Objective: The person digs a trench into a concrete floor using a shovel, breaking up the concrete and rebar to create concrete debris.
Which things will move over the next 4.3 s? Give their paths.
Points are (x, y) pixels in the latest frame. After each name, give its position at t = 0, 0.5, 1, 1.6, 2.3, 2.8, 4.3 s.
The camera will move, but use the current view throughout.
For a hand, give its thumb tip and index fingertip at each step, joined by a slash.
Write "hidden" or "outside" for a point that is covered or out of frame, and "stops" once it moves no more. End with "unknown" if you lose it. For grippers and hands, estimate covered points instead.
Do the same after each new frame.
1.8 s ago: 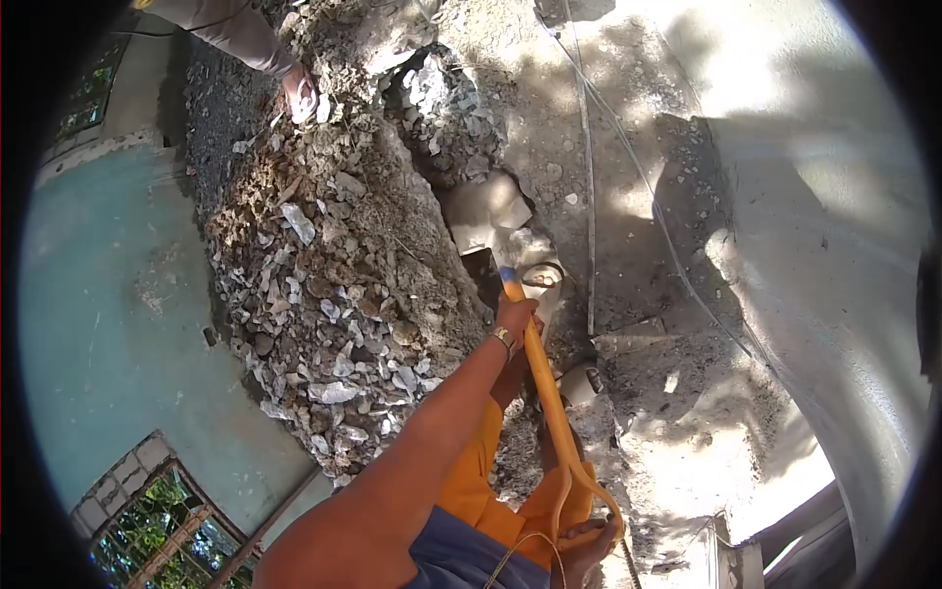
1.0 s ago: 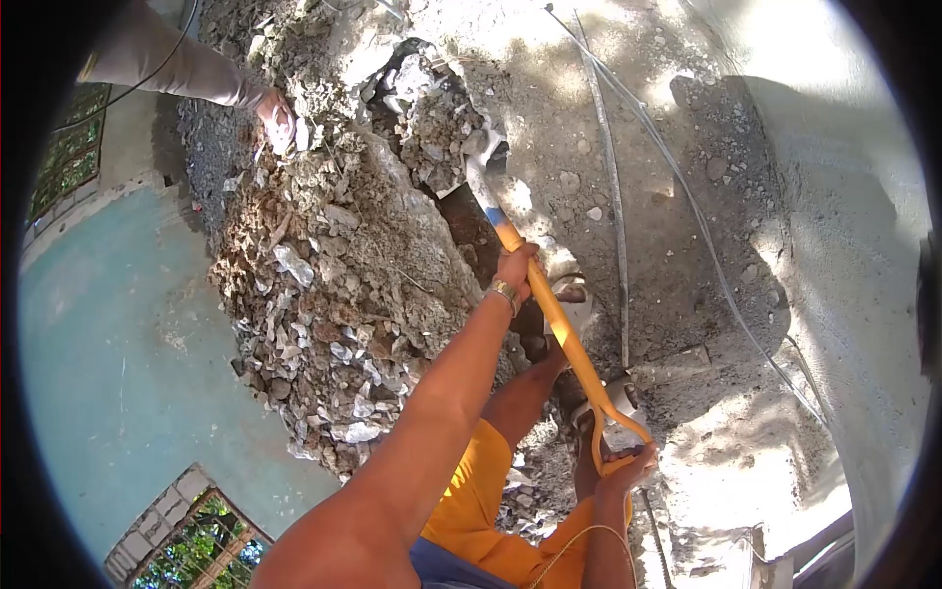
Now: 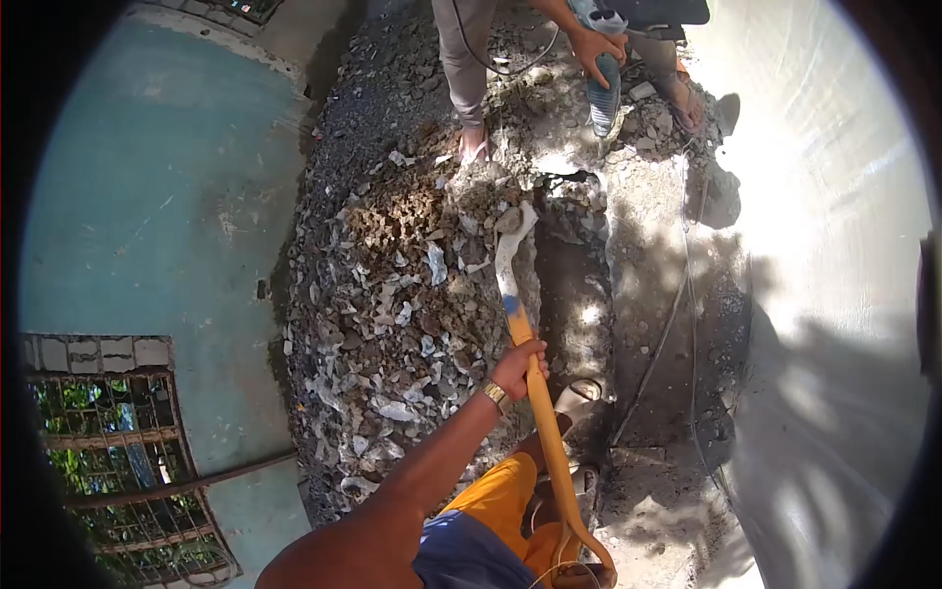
shovel with orange handle: (537, 389) (389, 291) (554, 486) (577, 439) (580, 342) (582, 353) (549, 388)
left hand: (542, 341)/(536, 331) (392, 234)/(396, 236) (571, 467)/(563, 455) (589, 417)/(583, 409) (591, 320)/(581, 316) (591, 334)/(585, 331) (555, 352)/(549, 344)
right hand: (599, 552)/(593, 557) (446, 492)/(456, 486) outside (561, 559)/(556, 562) (587, 439)/(585, 441) (598, 473)/(585, 471) (607, 540)/(593, 538)

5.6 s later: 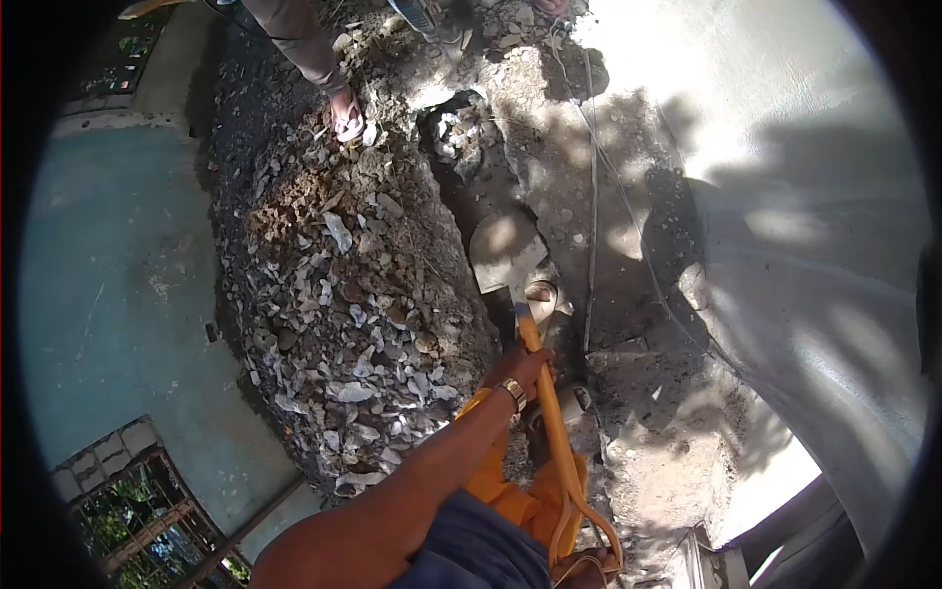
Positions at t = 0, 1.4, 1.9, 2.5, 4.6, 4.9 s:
shovel with orange handle: (543, 383) (518, 273) (506, 285) (271, 319) hidden (496, 500)
left hand: (551, 353)/(545, 351) (524, 262)/(511, 253) (518, 283)/(502, 276) (265, 246)/(275, 231) (556, 424)/(587, 387) (417, 476)/(451, 440)
right hand: (591, 541)/(583, 545) (582, 399)/(573, 399) (597, 450)/(588, 451) (413, 542)/(442, 539) (625, 530)/(628, 513) (589, 573)/(586, 559)

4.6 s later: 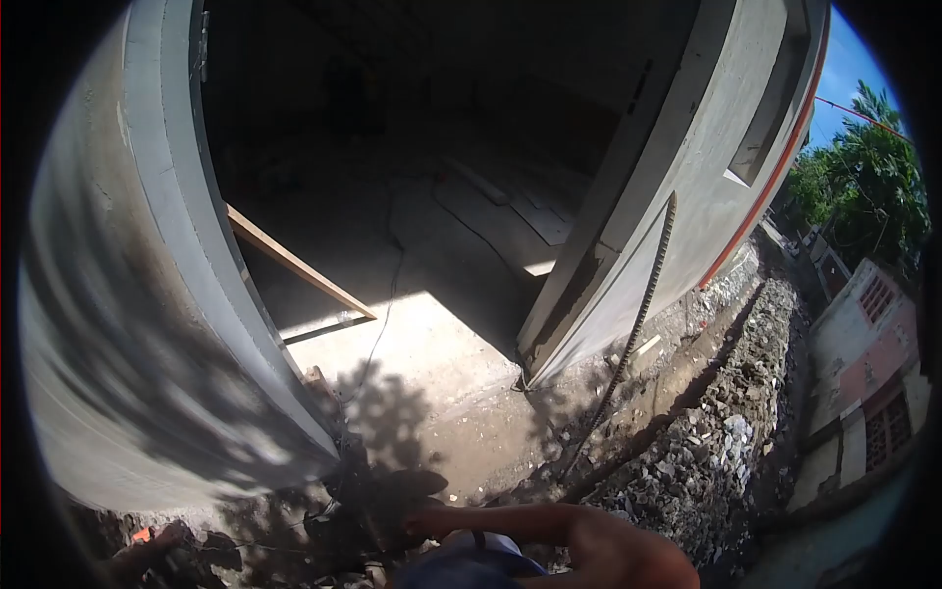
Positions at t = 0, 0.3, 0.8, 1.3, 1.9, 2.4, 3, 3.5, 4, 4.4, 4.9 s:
left hand: outside/(275, 584) outside outside outside outside outside outside outside outside outside outside
right hand: (408, 532)/(404, 530) (486, 526)/(478, 531) (451, 538)/(444, 528) (440, 515)/(437, 508) (465, 517)/(462, 514) (450, 511)/(450, 508) (413, 553)/(405, 549) outside outside outside outside

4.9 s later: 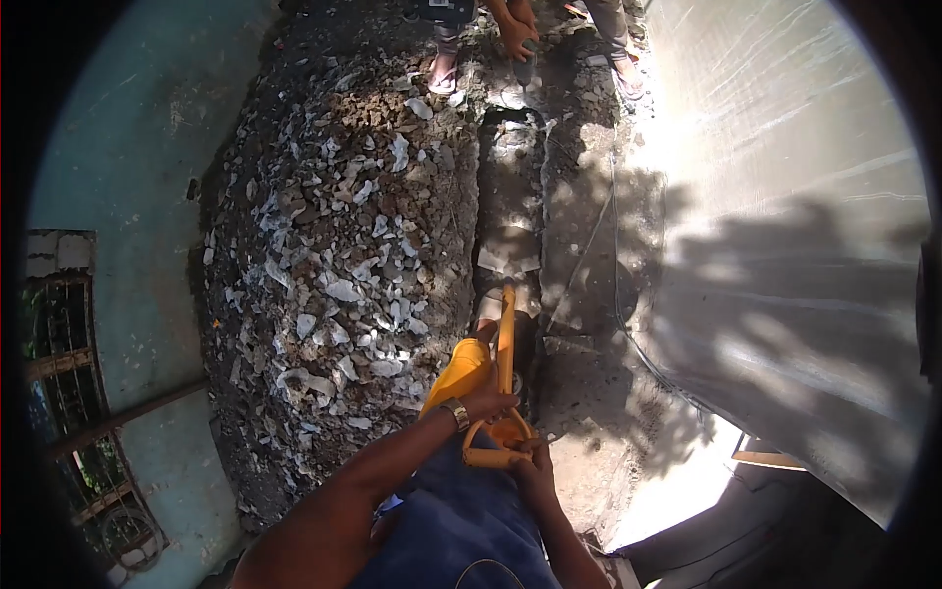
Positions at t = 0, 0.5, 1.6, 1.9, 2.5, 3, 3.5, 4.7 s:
shovel with orange handle: (506, 333) (512, 271) (517, 218) (516, 213) (516, 249) (523, 271) (486, 270) (524, 285)
left hand: (517, 401)/(502, 371) (504, 344)/(489, 302) (518, 267)/(510, 249) (521, 255)/(511, 245) (520, 235)/(514, 235) (535, 265)/(523, 262) (505, 253)/(496, 243) (525, 271)/(521, 273)
right hand: (511, 461)/(518, 443) (504, 381)/(506, 375) (523, 296)/(526, 298) (522, 289)/(522, 291) (521, 344)/(527, 341) (542, 406)/(547, 403) (552, 448)/(565, 442) (557, 395)/(559, 397)

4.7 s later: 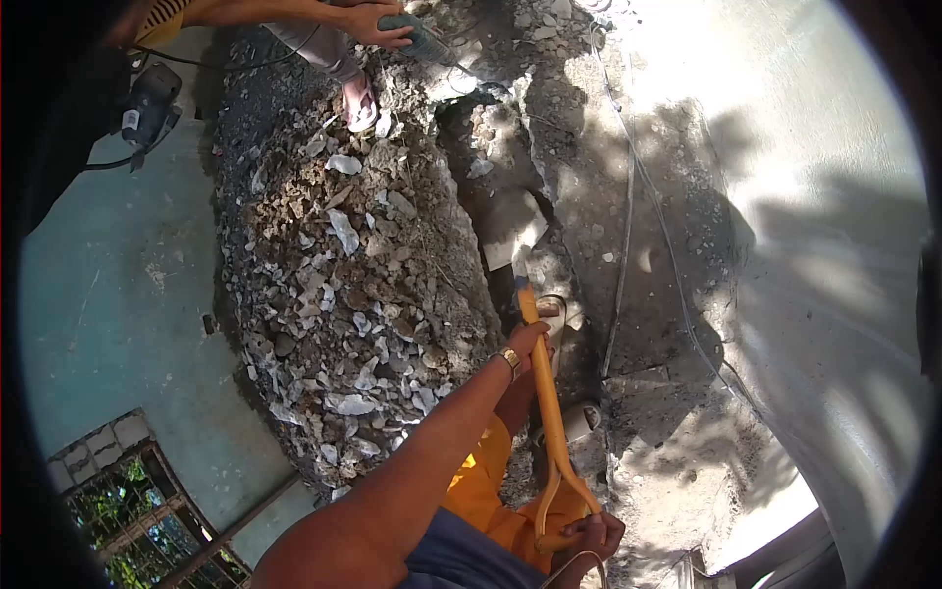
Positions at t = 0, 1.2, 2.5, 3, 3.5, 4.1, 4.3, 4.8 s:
shovel with orange handle: (540, 361) (509, 240) (522, 264) (531, 288) (517, 363) (196, 384) (202, 406) (385, 578)
left hand: (547, 322)/(544, 326) (507, 205)/(503, 206) (531, 250)/(520, 249) (548, 296)/(534, 293) (541, 369)/(529, 365) (205, 291)/(215, 277) (200, 338)/(198, 302) (362, 562)/(402, 542)
right hand: (594, 518)/(599, 517) (557, 348)/(558, 351) (584, 365)/(571, 368) (604, 429)/(588, 427) (642, 513)/(622, 518) (261, 566)/(249, 554) outside outside

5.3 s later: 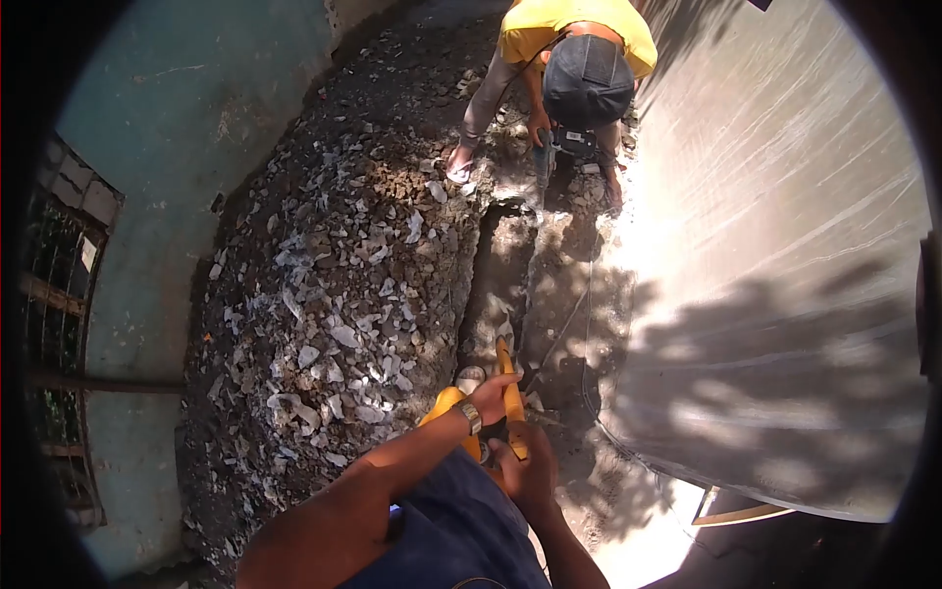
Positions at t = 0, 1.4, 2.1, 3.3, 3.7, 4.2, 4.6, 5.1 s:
shovel with orange handle: (509, 380) (422, 329) (438, 327) (434, 388) (455, 361) (549, 319) (717, 325) (717, 346)
left hand: (518, 378)/(521, 383) (379, 359)/(368, 339) (397, 379)/(379, 361) (423, 436)/(405, 408) (449, 408)/(427, 374) (514, 355)/(500, 298) (433, 411)/(427, 377) (432, 446)/(429, 416)
right hand: (493, 445)/(512, 430) (606, 380)/(615, 363) (534, 342)/(532, 326) (464, 416)/(464, 393) (457, 405)/(449, 366) (521, 325)/(526, 309) (812, 310)/(797, 283) (773, 334)/(763, 324)

